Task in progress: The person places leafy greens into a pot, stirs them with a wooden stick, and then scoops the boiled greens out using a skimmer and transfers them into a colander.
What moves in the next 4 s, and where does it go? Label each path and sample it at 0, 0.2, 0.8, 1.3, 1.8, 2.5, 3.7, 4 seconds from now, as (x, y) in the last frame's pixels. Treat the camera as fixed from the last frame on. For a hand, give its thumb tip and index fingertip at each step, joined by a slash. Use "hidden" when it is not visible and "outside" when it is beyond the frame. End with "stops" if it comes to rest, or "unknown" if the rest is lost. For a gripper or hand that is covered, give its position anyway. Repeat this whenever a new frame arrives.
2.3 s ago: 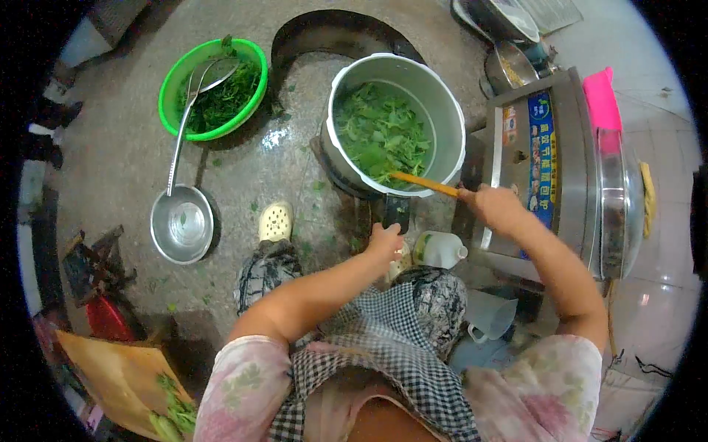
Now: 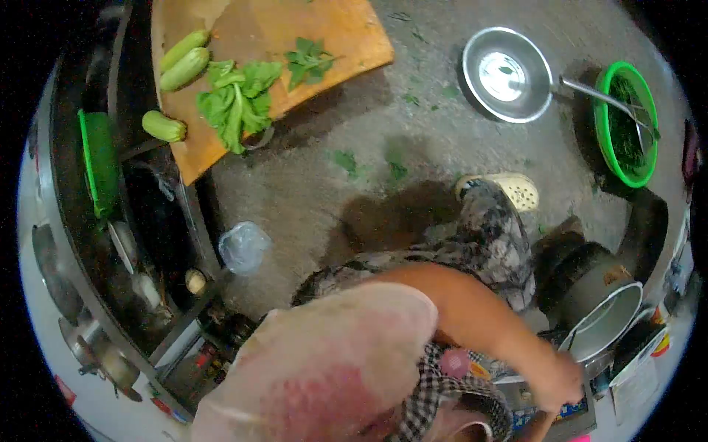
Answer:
long flat wooden stick: (569, 345) (564, 358) (558, 364) (556, 367) (573, 380) (588, 343) (595, 348) (581, 364)
small sprig of leafy greens: (345, 164) (345, 164) (376, 150) (600, 216) hidden hidden hidden hidden
large clump of boiled leafy greens: hidden hidden hidden (592, 322) (598, 326) (590, 304) (592, 305) (598, 317)
left hand: (559, 402)/(566, 394) (450, 149)/(454, 145) (395, 160)/(385, 152) (584, 207)/(587, 190) (569, 336)/(572, 318) (538, 332)/(531, 322) (537, 333)/(531, 312) (539, 335)/(532, 314)
right hand: (560, 365)/(561, 361) (555, 378)/(557, 371) (550, 373)/(554, 367) (538, 385)/(551, 377) (543, 418)/(554, 408) (557, 364)/(566, 358) (570, 376)/(574, 368) (562, 402)/(568, 387)

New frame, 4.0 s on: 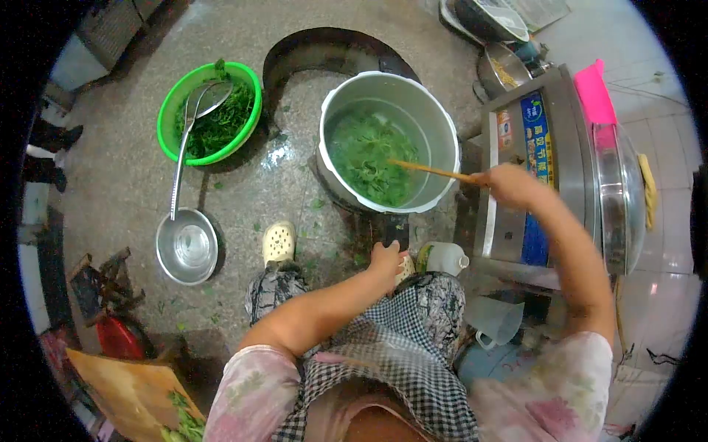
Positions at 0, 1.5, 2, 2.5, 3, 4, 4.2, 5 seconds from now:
long flat wooden stick: (437, 171) (450, 198) (425, 167) (383, 167) (413, 205) (443, 204) (423, 198) (417, 175)
left hand: (396, 240)/(379, 243) (393, 239)/(387, 244) (392, 236)/(390, 243) stops
right hand: (494, 191)/(474, 182) (511, 210)/(484, 202) (447, 225)/(443, 206) (427, 202)/(421, 190) (457, 216)/(446, 208) (507, 214)/(487, 205) (472, 219)/(458, 208) (456, 205)/(441, 193)

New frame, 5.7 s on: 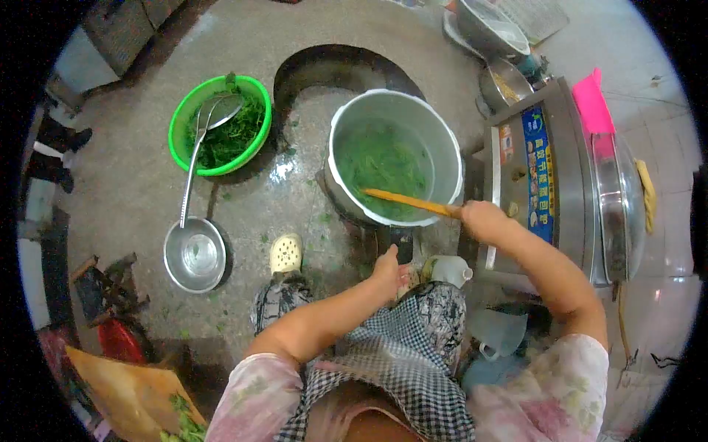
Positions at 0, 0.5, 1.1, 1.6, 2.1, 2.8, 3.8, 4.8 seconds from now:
long flat wooden stick: (415, 202) (433, 205) (410, 182) (404, 150) (420, 158) (400, 195) (397, 198) (467, 205)
metal mesh skimmer: (198, 144) (198, 144) (198, 144) (198, 144) (202, 136) (148, 183) (333, 164) (359, 177)
large clump of boiled leafy greens: (383, 167) (388, 175) (385, 179) (375, 180) (373, 173) (377, 183) (418, 189) (432, 189)
left hand: (392, 246)/(401, 254) (377, 256)/(382, 259) (275, 359)/(252, 337) (199, 223)/(182, 216) (195, 197)/(188, 199) (175, 273)/(174, 272) (323, 291)/(312, 270) (357, 211)/(354, 212)
right hand: (463, 218)/(450, 206) (476, 232)/(472, 225) (428, 213)/(424, 206) (440, 184)/(433, 172) (461, 182)/(455, 175) (445, 210)/(436, 202) (426, 216)/(423, 214) (489, 209)/(485, 203)

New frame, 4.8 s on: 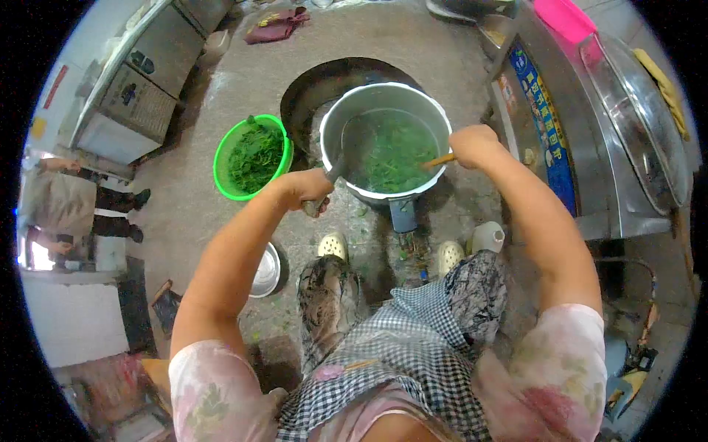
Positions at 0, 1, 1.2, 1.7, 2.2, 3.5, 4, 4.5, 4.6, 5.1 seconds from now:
long flat wooden stick: (441, 160) (406, 182) (398, 183) (419, 145) (368, 157) (385, 162) (391, 165) (408, 178) (413, 186) (460, 189)
metal mesh skimmer: (340, 166) (362, 176) (356, 175) (356, 173) (358, 176) (360, 176) (356, 181) (355, 193) (354, 196) (348, 186)
large clump of boiled leafy greens: (400, 157) (365, 139) (361, 137) (362, 137) (356, 137) (353, 142) (352, 137) (350, 132) (350, 134) (337, 125)
left hand: (334, 191)/(334, 193) (358, 181)/(365, 187) (354, 181)/(357, 187) (357, 181)/(358, 187) (357, 182)/(357, 190) (366, 185)/(362, 193) (360, 217)/(358, 219) (353, 247)/(356, 238) (353, 251)/(355, 241) (348, 248)/(351, 234)
right hand: (464, 158)/(462, 153) (452, 186)/(451, 187) (431, 178)/(433, 180) (445, 158)/(446, 153) (412, 185)/(399, 171) (416, 190)/(410, 180) (421, 208)/(418, 188) (444, 245)/(445, 220) (452, 257)/(452, 233) (475, 273)/(481, 255)

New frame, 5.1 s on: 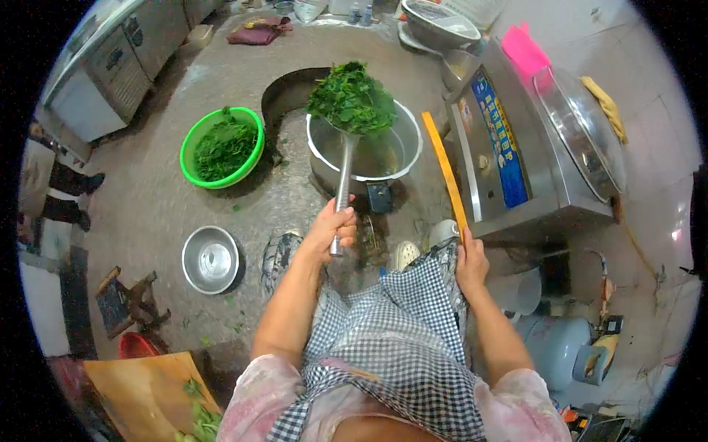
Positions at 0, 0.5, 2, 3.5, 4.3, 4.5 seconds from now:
long flat wooden stick: (447, 171) (441, 165) (440, 164) (432, 162) (441, 162) (457, 151)
metal mesh skimmer: (347, 160) (353, 152) (360, 156) (196, 138) (384, 123) (373, 127)
large clump of boiled leafy greens: (352, 101) (360, 102) (366, 110) (228, 145) stops
left hand: (352, 211)/(353, 200) (355, 203)/(357, 192) (360, 204)/(364, 193) (215, 182)/(201, 174) (381, 131)/(384, 139) (378, 133)/(378, 141)
right hand: (461, 248)/(468, 227) (460, 241)/(466, 219) (459, 238)/(466, 216) (458, 233)/(460, 212) (483, 212)/(481, 198) (502, 173)/(497, 167)

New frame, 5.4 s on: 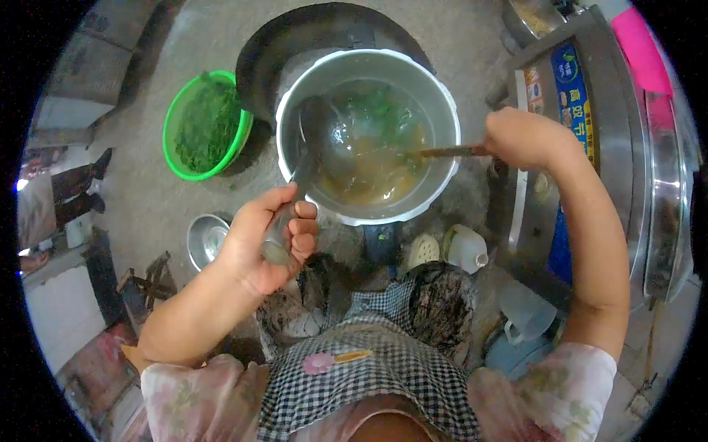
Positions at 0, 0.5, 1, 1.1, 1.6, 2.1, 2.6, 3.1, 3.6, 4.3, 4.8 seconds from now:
long flat wooden stick: (451, 151) (395, 149) (407, 125) (380, 130) (402, 126) (436, 158) (433, 165) (420, 146) (423, 170) (460, 254) (460, 238)
metal mesh skimmer: (304, 173) (313, 163) (303, 172) (304, 169) (303, 172) (297, 177) (295, 177) (297, 177) (290, 215) outside (350, 304)
small clump of boiled leafy greens: (378, 113) (360, 119) (343, 125) (340, 125) (345, 122) (344, 125) (347, 123) (347, 123) (344, 115) (307, 37) (367, 162)
left hand: (291, 188)/(299, 205) (288, 173)/(300, 185) (284, 188)/(297, 198) (286, 184)/(298, 195) (283, 184)/(296, 195) (274, 191)/(284, 204) (275, 192)/(286, 204) (279, 192)/(288, 205) (258, 268)/(275, 268) outside/(235, 436) (350, 315)/(381, 301)
right hand: (495, 146)/(501, 150) (460, 179)/(457, 178) (448, 157)/(451, 157) (435, 165)/(436, 162) (447, 167)/(441, 163) (475, 195)/(475, 190) (476, 210)/(472, 202) (456, 187)/(451, 177) (472, 266)/(475, 241) (453, 332)/(471, 319) (457, 326)/(472, 311)

